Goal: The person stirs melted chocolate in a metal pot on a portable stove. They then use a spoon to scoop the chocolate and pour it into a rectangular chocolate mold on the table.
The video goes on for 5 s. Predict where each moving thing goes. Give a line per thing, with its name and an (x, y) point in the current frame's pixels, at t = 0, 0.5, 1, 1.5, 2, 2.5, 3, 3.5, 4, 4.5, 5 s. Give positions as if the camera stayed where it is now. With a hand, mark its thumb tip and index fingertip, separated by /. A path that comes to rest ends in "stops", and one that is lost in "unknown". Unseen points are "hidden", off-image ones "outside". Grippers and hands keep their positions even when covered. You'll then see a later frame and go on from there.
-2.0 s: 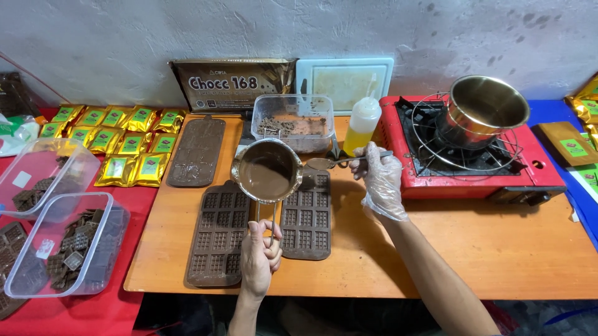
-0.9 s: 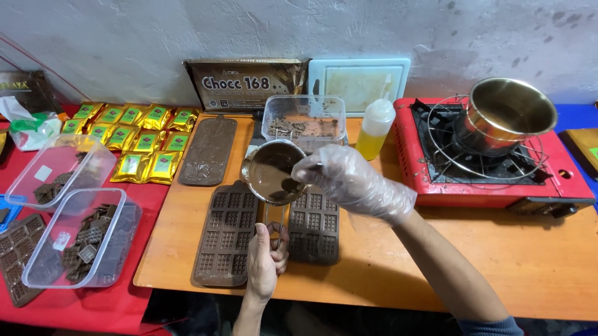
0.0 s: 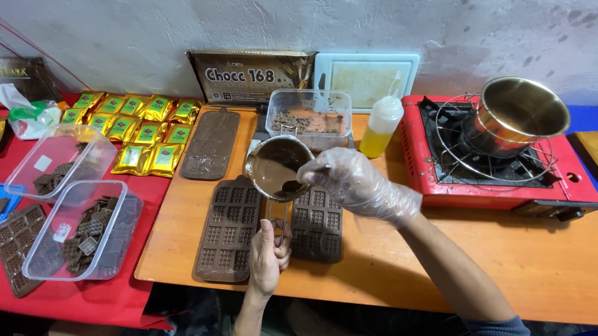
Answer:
metal spoon: (305, 180) (307, 178) (309, 178) (324, 163) (322, 169) (321, 174) (319, 177) (323, 174) (321, 175) (327, 173) (345, 168)
right hand: (303, 175)/(297, 174) (307, 173)/(304, 176) (310, 171)/(305, 172) (339, 151)/(327, 157) (337, 153)/(325, 164) (335, 153)/(323, 166) (337, 152)/(328, 167) (340, 149)/(330, 163) (336, 153)/(325, 165) (346, 146)/(339, 159) (363, 138)/(359, 151)

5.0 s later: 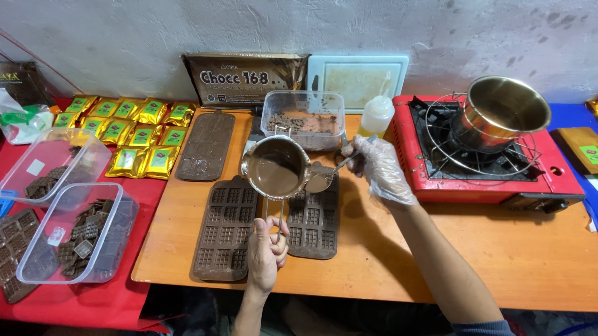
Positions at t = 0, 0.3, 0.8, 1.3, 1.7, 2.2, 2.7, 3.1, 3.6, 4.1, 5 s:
metal spoon: (339, 166) (352, 159) (360, 162) stops
right hand: (355, 136)/(352, 149) (376, 128)/(366, 143) (382, 135)/(377, 148) (379, 137)/(371, 150) stops

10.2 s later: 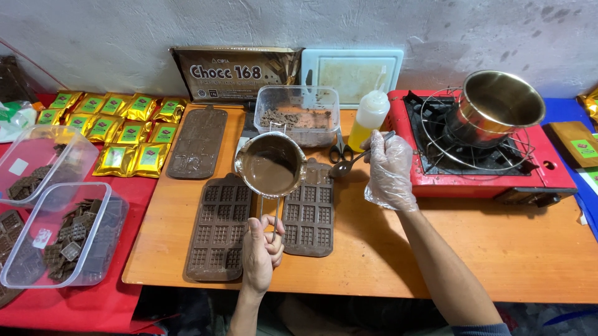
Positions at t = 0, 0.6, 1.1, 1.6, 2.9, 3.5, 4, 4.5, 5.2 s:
right hand: (376, 132)/(365, 145) (371, 133)/(359, 149) (368, 135)/(357, 152) (369, 134)/(357, 153) (365, 136)/(355, 154) (362, 137)/(354, 155) stops

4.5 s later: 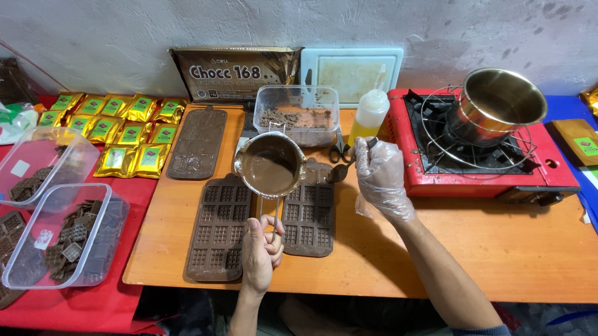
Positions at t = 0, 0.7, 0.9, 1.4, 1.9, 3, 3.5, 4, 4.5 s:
right hand: (360, 138)/(352, 155) (358, 139)/(351, 155) (358, 139)/(350, 155) (358, 140)/(349, 156) (356, 140)/(349, 156) (349, 144)/(345, 159) (348, 145)/(342, 159) stops

